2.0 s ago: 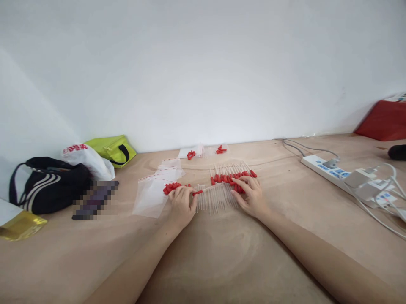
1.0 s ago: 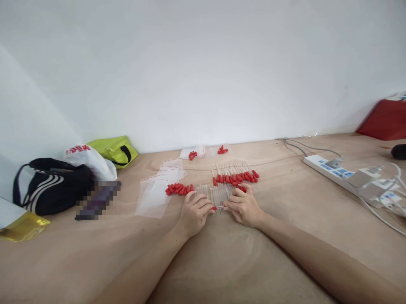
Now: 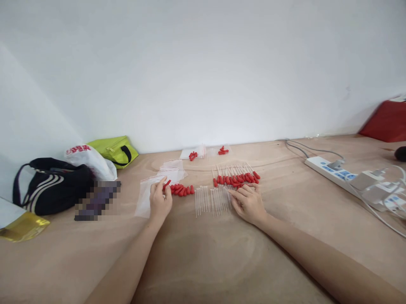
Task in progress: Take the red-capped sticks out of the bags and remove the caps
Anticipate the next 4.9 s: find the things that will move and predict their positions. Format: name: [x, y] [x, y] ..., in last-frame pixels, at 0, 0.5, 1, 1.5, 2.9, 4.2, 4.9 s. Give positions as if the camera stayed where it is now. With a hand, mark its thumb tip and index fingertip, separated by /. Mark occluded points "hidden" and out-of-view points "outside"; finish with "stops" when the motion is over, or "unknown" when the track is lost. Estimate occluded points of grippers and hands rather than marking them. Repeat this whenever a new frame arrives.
clear glass stick: [227, 191] [224, 195] [226, 199] hidden hidden hidden hidden
red rubber cap: [215, 182] [215, 182] [215, 182] [215, 182] [212, 204] [213, 212] [165, 181]
clear glass stick: [214, 173] [214, 173] [214, 173] [214, 173] [222, 203] [220, 212] [226, 189]
left hand: [168, 186]/[169, 179] [166, 185]/[167, 185] [162, 185]/[165, 182] [186, 188]/[185, 188] [209, 205]/[208, 204] [211, 211]/[212, 216] [165, 185]/[167, 178]
right hand: [233, 196]/[228, 193] [219, 203]/[224, 197] [227, 196]/[229, 192] [238, 193]/[237, 194] [225, 203]/[221, 201] [225, 211]/[224, 212] [233, 195]/[228, 191]

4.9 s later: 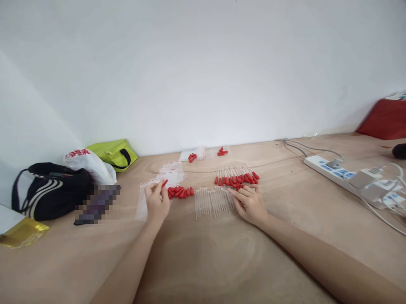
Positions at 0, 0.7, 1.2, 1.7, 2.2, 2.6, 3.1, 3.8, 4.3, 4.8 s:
red rubber cap: [164, 183] [165, 190] [163, 192] [163, 192] [163, 192] [163, 192] [163, 192] [163, 192] hidden hidden
red rubber cap: [216, 181] [216, 181] [216, 181] [215, 179] [206, 203] [215, 208] [215, 215] [194, 201] [165, 185] [164, 190]
clear glass stick: hidden hidden hidden hidden [216, 195] [225, 206] [221, 214] [229, 197] [228, 191] [226, 197]
left hand: [165, 188]/[166, 180] [162, 189]/[163, 189] [193, 188]/[191, 191] [214, 178]/[211, 182] [201, 206]/[201, 208] [210, 211]/[211, 208] [215, 214]/[216, 217] [191, 202]/[195, 196] [166, 187]/[161, 183] [164, 188]/[163, 186]
right hand: [233, 196]/[227, 192] [215, 210]/[220, 196] [239, 197]/[240, 195] [241, 194]/[239, 189] [230, 206]/[226, 193] [226, 206]/[222, 204] [225, 213]/[223, 213] [235, 196]/[232, 193] [233, 195]/[228, 192] [223, 205]/[226, 194]

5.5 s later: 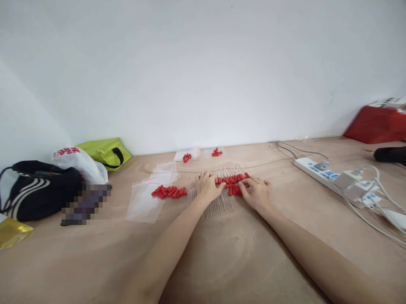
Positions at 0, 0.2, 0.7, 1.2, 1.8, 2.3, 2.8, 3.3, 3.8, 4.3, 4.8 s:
red rubber cap: [217, 181] [217, 181] [219, 201] [214, 210] [214, 214] [215, 217] [226, 205] [244, 188] [243, 191] hidden hidden
clear glass stick: hidden hidden [212, 204] [208, 210] [206, 214] [207, 217] [199, 206] [193, 190] [197, 201] hidden hidden
red rubber cap: hidden hidden hidden hidden hidden hidden [247, 176] [247, 176] [247, 176] [242, 176] [213, 206]
clear glass stick: hidden hidden hidden hidden hidden hidden hidden hidden [242, 170] [238, 170] [204, 206]
left hand: [224, 183]/[217, 184] [219, 181]/[216, 184] [218, 211]/[218, 212] [206, 210]/[209, 208] [202, 212]/[202, 217] [202, 213]/[204, 218] [191, 209]/[197, 209] [185, 200]/[193, 191] [200, 209]/[201, 203] [201, 208]/[200, 202] [200, 206]/[203, 204]
right hand: [241, 183]/[241, 185] [238, 183]/[238, 187] [217, 203]/[218, 204] [216, 211]/[212, 208] [216, 214]/[218, 216] [219, 219]/[219, 220] [227, 211]/[226, 214] [245, 186]/[248, 188] [245, 179]/[248, 182] [245, 177]/[245, 179] [219, 207]/[217, 206]

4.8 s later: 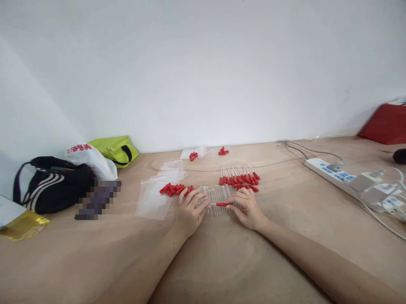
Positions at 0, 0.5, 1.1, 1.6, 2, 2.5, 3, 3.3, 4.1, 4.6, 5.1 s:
red rubber cap: [222, 204] [222, 210] [230, 208] [254, 184] [250, 188] hidden hidden hidden hidden hidden hidden
clear glass stick: [212, 204] [214, 210] [208, 206] [197, 188] [200, 195] [201, 199] hidden hidden hidden hidden hidden
red rubber cap: hidden hidden hidden hidden [256, 176] [256, 176] [255, 175] [252, 173] [221, 203] [221, 209] [224, 209]
clear glass stick: hidden hidden hidden hidden hidden hidden hidden [247, 168] [212, 204] [213, 209] [214, 208]
left hand: [208, 204]/[211, 202] [210, 208]/[211, 211] [202, 208]/[205, 209] [190, 198]/[197, 188] [199, 201]/[204, 196] [206, 214]/[203, 199] [201, 218]/[200, 196] [199, 207]/[199, 191] [209, 204]/[212, 205] [208, 208]/[212, 211] [205, 208]/[208, 209]
right hand: [228, 206]/[225, 205] [223, 212]/[222, 211] [233, 209]/[234, 214] [254, 184]/[256, 182] [251, 186]/[255, 190] [255, 181]/[254, 182] [252, 178]/[251, 179] [254, 175]/[253, 176] [223, 208]/[220, 199] [221, 210]/[221, 208] [228, 210]/[225, 209]

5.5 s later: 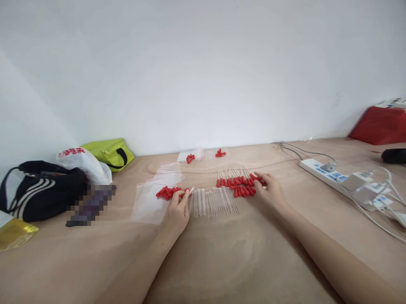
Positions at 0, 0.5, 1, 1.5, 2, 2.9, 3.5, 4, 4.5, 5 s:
red rubber cap: [256, 177] [248, 188] hidden hidden hidden hidden hidden hidden hidden hidden
clear glass stick: [191, 192] [195, 200] [195, 204] hidden hidden hidden hidden hidden hidden hidden
red rubber cap: hidden [252, 177] [253, 176] [253, 171] [216, 205] [215, 210] [217, 211] [232, 191] [256, 183] [246, 188]
clear glass stick: hidden hidden hidden hidden [208, 206] [209, 211] [210, 212] [191, 194] [193, 200] [194, 204]
left hand: [186, 200]/[192, 189] [196, 204]/[198, 199] [200, 222]/[198, 199] [196, 210]/[194, 194] [205, 207]/[209, 203] [206, 209]/[209, 211] [206, 210]/[210, 212] [189, 201]/[194, 194] [192, 202]/[197, 194] [201, 213]/[199, 198]
right hand: [255, 180]/[253, 175] [246, 188]/[248, 189] [253, 175]/[256, 179] [256, 173]/[257, 176] [220, 206]/[220, 206] [221, 210]/[218, 211] [222, 212]/[218, 213] [237, 195]/[231, 191] [255, 182]/[260, 184] [245, 186]/[249, 189]

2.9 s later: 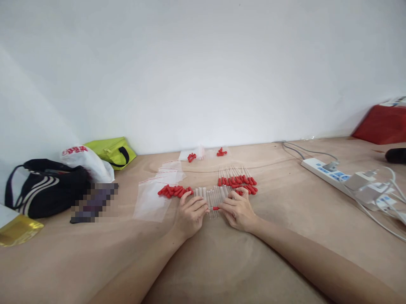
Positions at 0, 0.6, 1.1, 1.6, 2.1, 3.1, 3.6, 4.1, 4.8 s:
red rubber cap: [216, 209] [218, 209] [234, 189] [258, 182] [247, 187] hidden hidden hidden hidden
clear glass stick: [210, 209] [211, 210] [193, 193] [194, 199] [195, 202] hidden hidden hidden hidden
red rubber cap: hidden hidden hidden hidden hidden [245, 177] [237, 179] [218, 207] [218, 211]
left hand: [207, 208]/[210, 209] [207, 208]/[211, 211] [191, 200]/[195, 193] [193, 200]/[199, 193] [202, 211]/[200, 197] [205, 217]/[201, 197] [196, 204]/[196, 186] [206, 206]/[209, 206] [206, 210]/[210, 212]
right hand: [222, 208]/[220, 210] [223, 211]/[219, 211] [238, 194]/[233, 190] [257, 181]/[261, 183] [246, 185]/[250, 188] [243, 176]/[248, 181] [237, 180]/[239, 183] [218, 209]/[219, 205] [218, 212]/[222, 214]

